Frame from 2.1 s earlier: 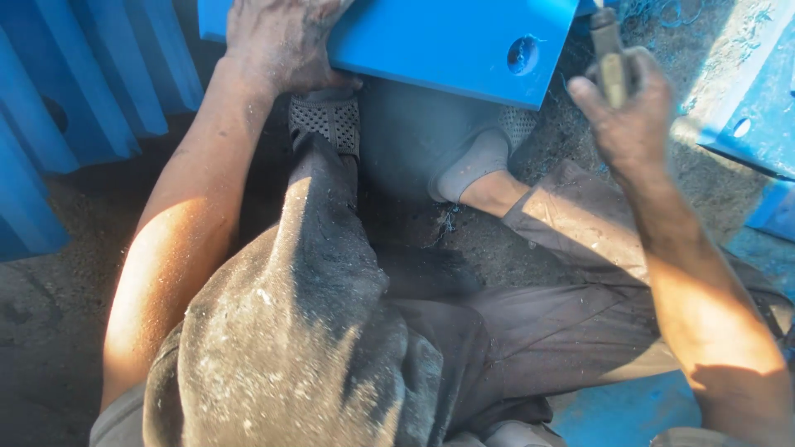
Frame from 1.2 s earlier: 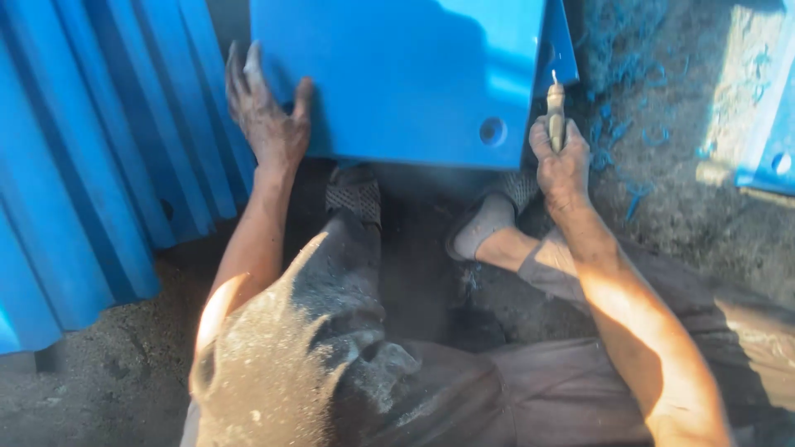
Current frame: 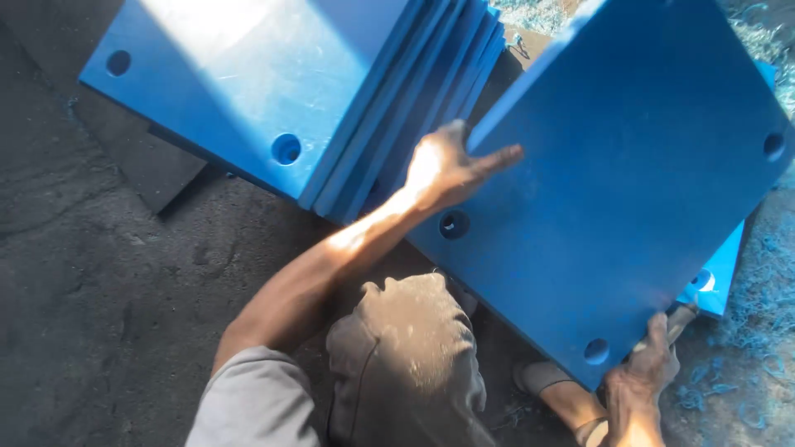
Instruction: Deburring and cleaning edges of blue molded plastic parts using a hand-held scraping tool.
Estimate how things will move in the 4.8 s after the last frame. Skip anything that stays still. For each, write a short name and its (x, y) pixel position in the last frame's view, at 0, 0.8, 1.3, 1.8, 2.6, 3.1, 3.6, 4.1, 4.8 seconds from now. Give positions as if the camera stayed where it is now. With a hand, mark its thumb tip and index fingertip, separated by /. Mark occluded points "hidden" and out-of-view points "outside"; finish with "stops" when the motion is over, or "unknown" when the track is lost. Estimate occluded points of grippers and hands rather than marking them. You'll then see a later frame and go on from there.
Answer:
hand-held deburring tool: (672, 328) (392, 129) hidden hidden (593, 244) (579, 211) (561, 244) (597, 234) (672, 291)
blue plastic plate with corner holes: (611, 186) (264, 19) (275, 1) (275, 1) hidden hidden hidden hidden hidden
blue plastic plate with corner holes: (720, 267) (720, 267) (720, 267) (720, 267) (644, 250) (643, 260) (636, 256) (632, 250) (589, 233)
left hand: (518, 166)/(468, 156) (325, 184)/(301, 113) (321, 170)/(317, 148) (442, 233)/(456, 214) (534, 253)/(529, 196) (535, 246)/(528, 194) (535, 246)/(527, 195) (534, 244)/(528, 195) (522, 250)/(535, 222)
right hand: (655, 322)/(685, 311) (363, 141)/(391, 101) (587, 177)/(593, 167) (652, 239)/(660, 241) (585, 246)/(592, 235) (582, 217)/(578, 216) (571, 256)/(565, 246) (586, 237)/(593, 229) (657, 291)/(683, 294)

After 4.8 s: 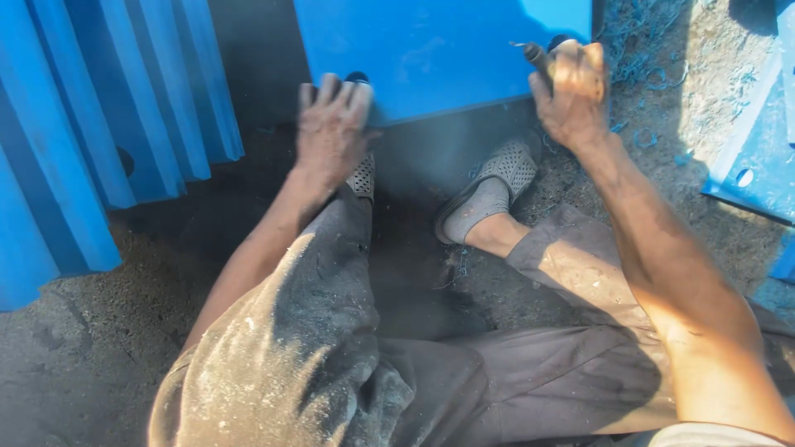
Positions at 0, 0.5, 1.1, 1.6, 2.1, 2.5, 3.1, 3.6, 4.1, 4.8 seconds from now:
hand-held deburring tool: (543, 65) (502, 105) (502, 71) (487, 124) (527, 99) (511, 115) (551, 112) (503, 137) hidden hidden
blue plastic plate with corner holes: (441, 43) (384, 84) (384, 94) (399, 96) (399, 96) (402, 97) (379, 89) (365, 115) (373, 126) (367, 127)
left hand: (373, 135)/(361, 95) (324, 116)/(297, 51) (320, 111)/(297, 93) (321, 106)/(294, 93) (319, 109)/(292, 87) (321, 110)/(293, 81) (327, 155)/(332, 98) (328, 162)/(316, 88) (320, 153)/(318, 88) (319, 161)/(317, 93)
right hand: (529, 76)/(555, 61) (512, 121)/(515, 84) (508, 80)/(503, 72) (512, 133)/(503, 122) (524, 107)/(526, 88) (515, 126)/(515, 98) (549, 123)/(556, 96) (521, 150)/(526, 142) (446, 179)/(449, 177) (461, 156)/(450, 144)

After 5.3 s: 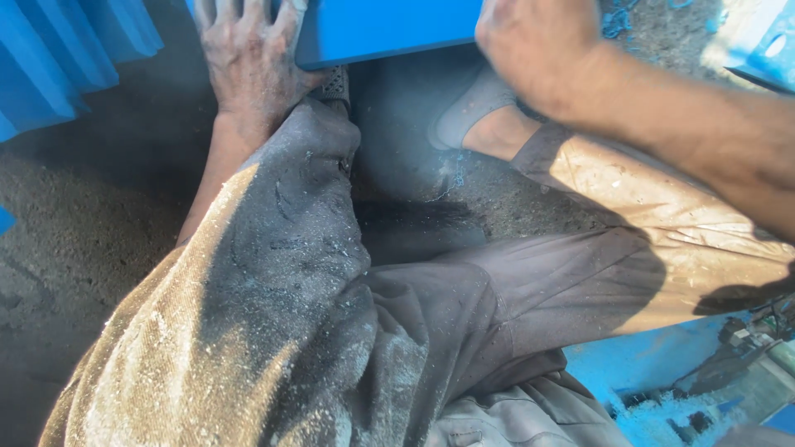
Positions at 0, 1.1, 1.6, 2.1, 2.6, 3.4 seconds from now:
hand-held deburring tool: hidden outside outside outside (403, 107) outside
blue plastic plate with corner holes: (379, 21) outside outside outside outside outside
left hand: (317, 66)/outside (312, 79)/outside (319, 81)/outside (317, 92)/outside (116, 10)/outside (289, 113)/(315, 44)
right hand: (525, 43)/(522, 15) outside outside (494, 9)/outside (388, 135)/(395, 98) outside

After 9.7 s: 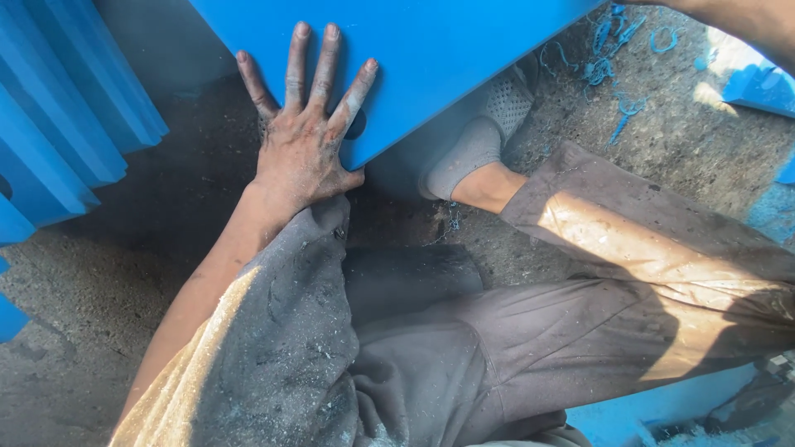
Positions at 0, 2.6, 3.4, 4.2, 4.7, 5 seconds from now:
hand-held deburring tool: hidden hidden hidden outside (536, 52) (543, 49)
blue plastic plate with corner holes: (385, 43) (397, 4) outside outside outside outside
left hand: (357, 185)/(377, 70) (389, 167)/(373, 64) (372, 162)/(352, 50) (326, 125)/(259, 50) (263, 130)/(204, 99) (207, 86)/(201, 81)

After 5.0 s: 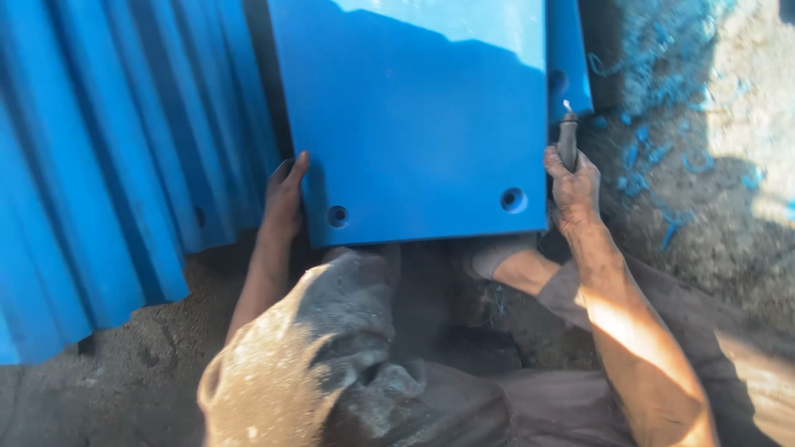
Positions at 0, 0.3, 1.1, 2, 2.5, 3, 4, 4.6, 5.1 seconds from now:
hand-held deburring tool: (568, 142) (569, 152) (186, 166) (199, 75) (367, 151) (376, 157) (407, 155) (416, 145) (425, 134)
blue plastic plate with corner holes: (414, 93) (413, 102) outside outside outside hidden hidden hidden hidden
blue plastic plate with corner holes: (568, 60) (568, 60) (568, 60) (568, 60) (431, 53) (461, 66) (482, 88) (497, 88) (455, 99)
left hand: (307, 158)/(307, 156) (300, 141)/(295, 151) outside (50, 334)/outside (346, 174)/(332, 160) (376, 186)/(352, 168) (389, 184)/(372, 179) (394, 180)/(377, 176) (382, 192)/(358, 166)
right hand: (545, 154)/(547, 153) (536, 148)/(541, 135) (152, 186)/(172, 169) (195, 124)/(194, 73) (368, 160)/(360, 144) (380, 163)/(373, 155) (417, 157)/(405, 152) (368, 156)/(368, 151) (427, 144)/(439, 131)

